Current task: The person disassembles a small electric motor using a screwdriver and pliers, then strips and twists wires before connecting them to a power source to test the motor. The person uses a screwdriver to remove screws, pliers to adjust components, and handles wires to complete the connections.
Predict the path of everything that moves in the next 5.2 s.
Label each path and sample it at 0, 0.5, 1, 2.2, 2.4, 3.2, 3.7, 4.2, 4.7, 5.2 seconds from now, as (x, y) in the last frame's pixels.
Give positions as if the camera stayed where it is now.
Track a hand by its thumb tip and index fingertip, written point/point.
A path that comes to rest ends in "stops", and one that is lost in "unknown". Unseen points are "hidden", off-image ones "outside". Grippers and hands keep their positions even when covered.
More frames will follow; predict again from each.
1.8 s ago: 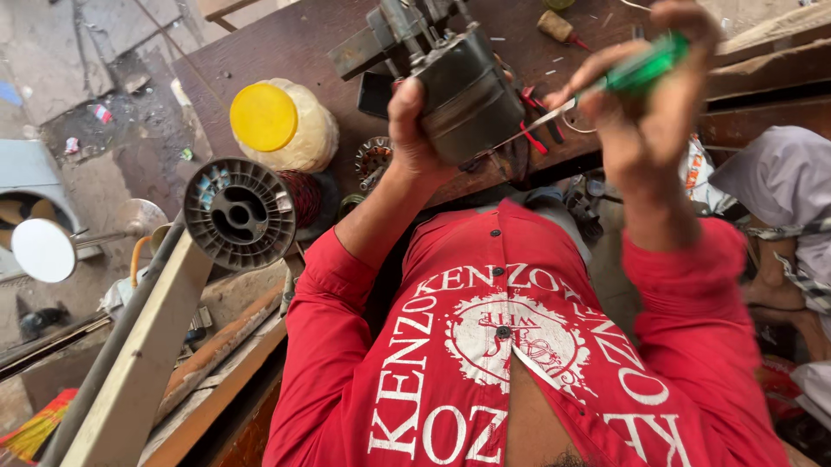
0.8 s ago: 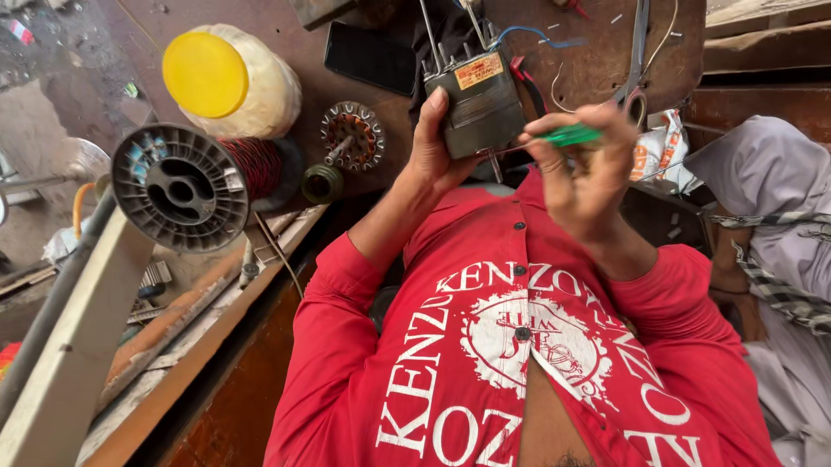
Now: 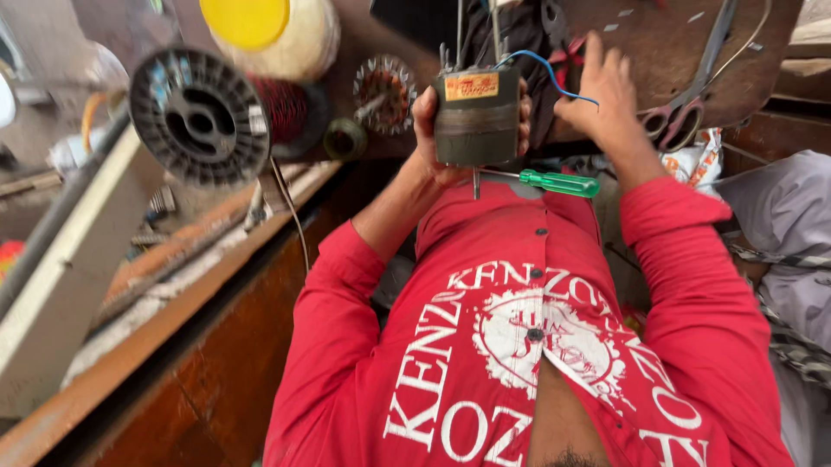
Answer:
small electric motor: (475, 119) (475, 142) (506, 160) (504, 71) (525, 65) (534, 53) (527, 43) (493, 34) (504, 36) (525, 52)
green-handled screwdriver: (545, 182) (563, 212) (593, 242) (617, 100) (622, 98) (636, 82) (665, 31) outside (621, 11) (621, 11)
red and black pliers: (561, 44) (614, 82) (572, 185) (615, 66) stops
left hand: (424, 92)/(523, 83) (436, 115)/(508, 119) (480, 131)/(529, 137) (458, 53)/(532, 47) (475, 45)/(548, 36) (511, 35)/(552, 24) (464, 29)/(540, 13) (451, 31)/(488, 10) (485, 50)/(487, 13) (497, 89)/(521, 8)
right hand: (562, 104)/(598, 31) (618, 132)/(643, 76) (609, 211)/(594, 167) (596, 140)/(611, 121) (593, 105)/(613, 82) (632, 87)/(624, 77) (540, 113)/(535, 96) (713, 9)/outside (542, 97)/(569, 70) (561, 105)/(544, 116)

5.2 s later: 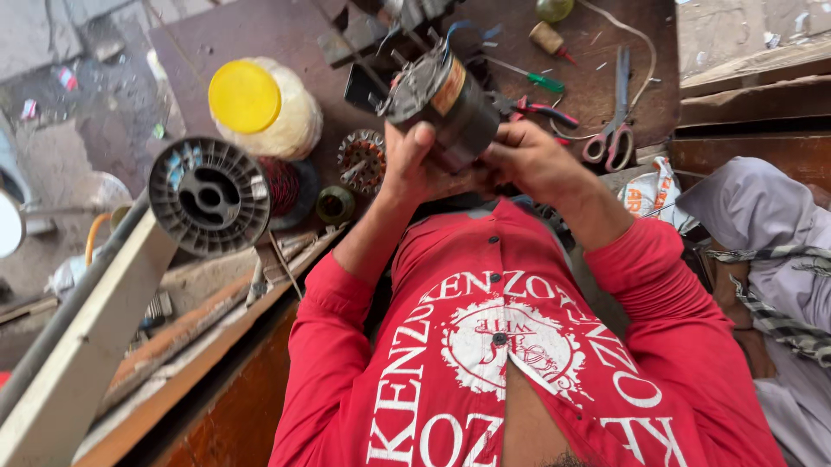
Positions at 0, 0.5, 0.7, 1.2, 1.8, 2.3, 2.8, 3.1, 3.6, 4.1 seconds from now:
small electric motor: (445, 109) (493, 122) (475, 152) (491, 137) (497, 128) (498, 139) (527, 137) (544, 172) (509, 183) (461, 143)
thin red and grey motor lead wires: hidden hidden hidden hidden hidden hidden hidden hidden (520, 187) (470, 156)
left hand: (422, 134)/(434, 79) (475, 211)/(435, 92) (449, 203)/(501, 81) (476, 185)/(513, 80) (507, 181)/(528, 76) (524, 191)/(539, 95) (542, 182)/(527, 118) (567, 193)/(530, 150) (540, 203)/(488, 171) (476, 170)/(432, 126)
right hand: (489, 146)/(478, 157) (527, 177)/(523, 182) (503, 202)/(506, 197) (511, 183)/(502, 183) (522, 177)/(520, 173) (525, 189)/(516, 181) (554, 175)/(544, 171) (617, 179)/(623, 147) (546, 174)/(543, 150) (480, 140)/(481, 130)

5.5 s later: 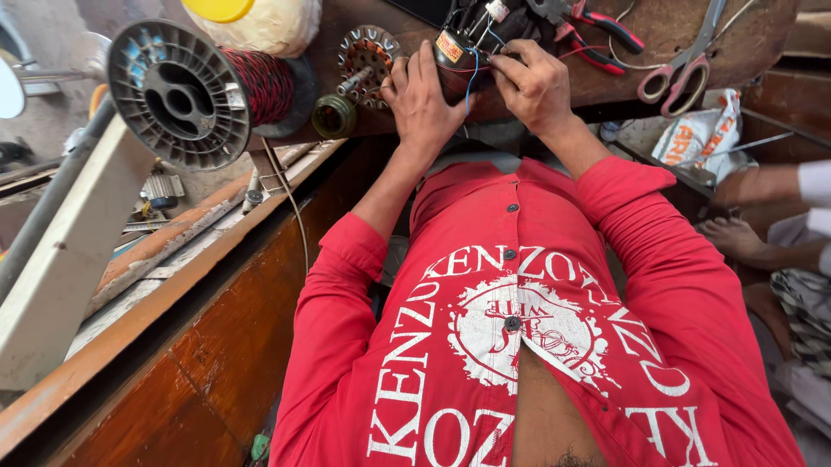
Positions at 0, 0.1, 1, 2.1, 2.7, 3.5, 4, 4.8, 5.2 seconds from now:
small electric motor: (460, 65) (459, 62) (471, 108) (463, 94) (464, 77) (475, 77) (472, 58) (507, 128) (514, 128)
thin red and grey motor lead wires: (473, 70) (474, 66) (511, 31) (493, 39) (506, 68) (640, 85) (677, 92) (599, 144) (561, 122)
left hand: (473, 98)/(424, 42) (472, 94)/(427, 39) (464, 122)/(438, 75) (476, 124)/(425, 60) (478, 109)/(434, 61) (487, 109)/(448, 50) (486, 91)/(452, 28) (503, 191)/(498, 96) (513, 202)/(505, 99)
right hand: (496, 71)/(495, 59) (498, 68)/(496, 60) (554, 50)/(545, 16) (519, 57)/(507, 25) (530, 89)/(524, 88) outside/(830, 77) outside (674, 131)/(670, 130) (595, 138)/(591, 137)

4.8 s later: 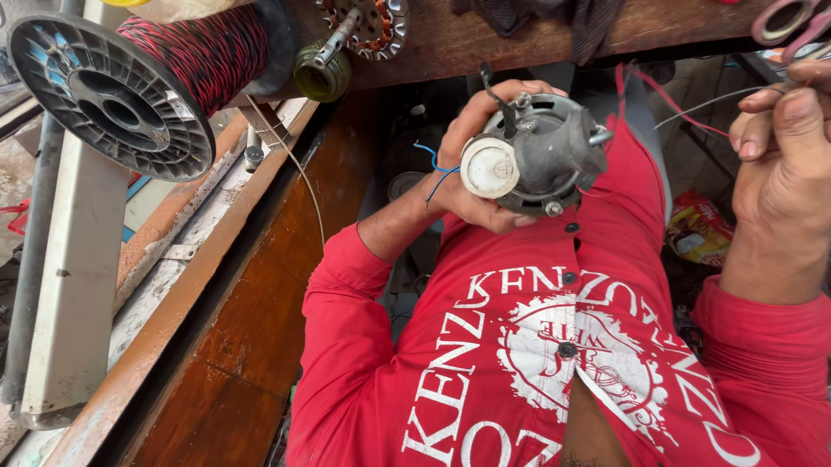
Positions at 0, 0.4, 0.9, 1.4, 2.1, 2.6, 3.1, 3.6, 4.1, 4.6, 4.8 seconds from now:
small electric motor: (539, 153) (546, 164) (527, 163) (486, 154) (472, 164) (491, 78) outside (526, 6) stops
thin red and grey motor lead wires: (675, 106) (624, 95) (621, 85) (601, 75) (586, 89) (688, 80) outside (657, 94) (612, 114) (596, 108) (585, 96)
left hand: (528, 214)/(532, 89) (539, 239)/(539, 106) (537, 228)/(512, 105) (514, 230)/(471, 98) (511, 220)/(459, 119) (526, 116)/(465, 21) (559, 5)/outside (535, 109)/(534, 90) (581, 64)/(626, 48) (569, 120)/(592, 94) (581, 93)/(606, 80)
right hand: (797, 101)/(789, 95) (669, 128)/(664, 121) (656, 123)/(649, 116) (632, 126)/(628, 121) (612, 117)/(607, 107) outside outside (727, 90)/(737, 76) (653, 107)/(660, 89) (618, 116)/(623, 97) (593, 111)/(593, 95)

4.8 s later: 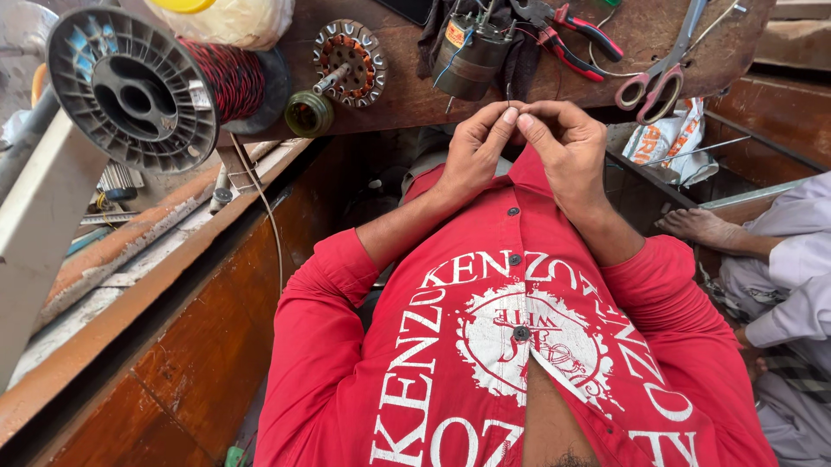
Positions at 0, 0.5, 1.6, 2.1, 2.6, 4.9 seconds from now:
thin red and grey motor lead wires: (517, 114) (514, 132) (475, 129) (475, 128) (535, 125) (531, 161)
left hand: (514, 114)/(529, 108) (507, 124)/(517, 117) (477, 113)/(484, 108) (471, 104)/(485, 110) (527, 118)/(529, 102) outside
right hand: (524, 120)/(523, 110) (533, 107)/(530, 101) (495, 98)/(493, 95) (485, 143)/(493, 131) (623, 19)/outside (486, 256)/(474, 246)

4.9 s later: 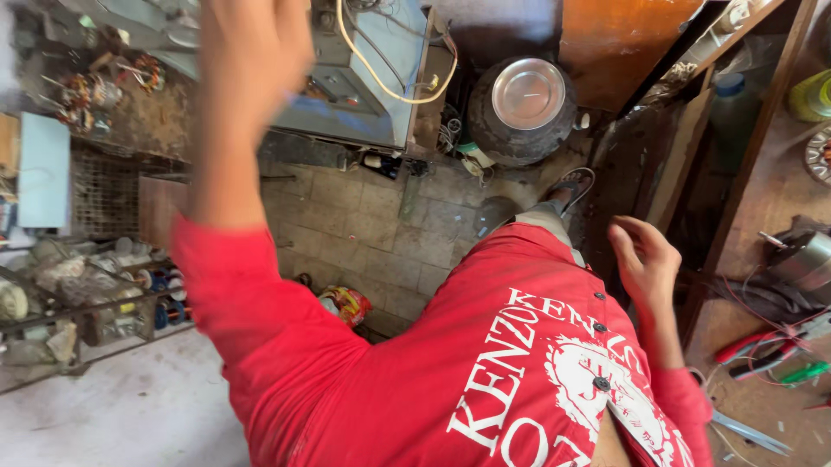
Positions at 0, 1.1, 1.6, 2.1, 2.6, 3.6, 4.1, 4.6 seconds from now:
blue twisted power wire: (325, 110) (639, 213) (633, 146) (587, 170) (700, 226) (670, 224) stops
cream power cord: (387, 88) (387, 88) (348, 47) (416, 98) (489, 153) hidden hidden hidden
left hand: (325, 41)/(323, 41) (466, 133)/(469, 96) (454, 43)/(454, 36) unknown
right hand: (612, 228)/(613, 216) outside/(801, 226) outside outside (807, 210)/(777, 196) (757, 208)/(744, 210) (751, 214)/(739, 216) (759, 234)/(745, 229)

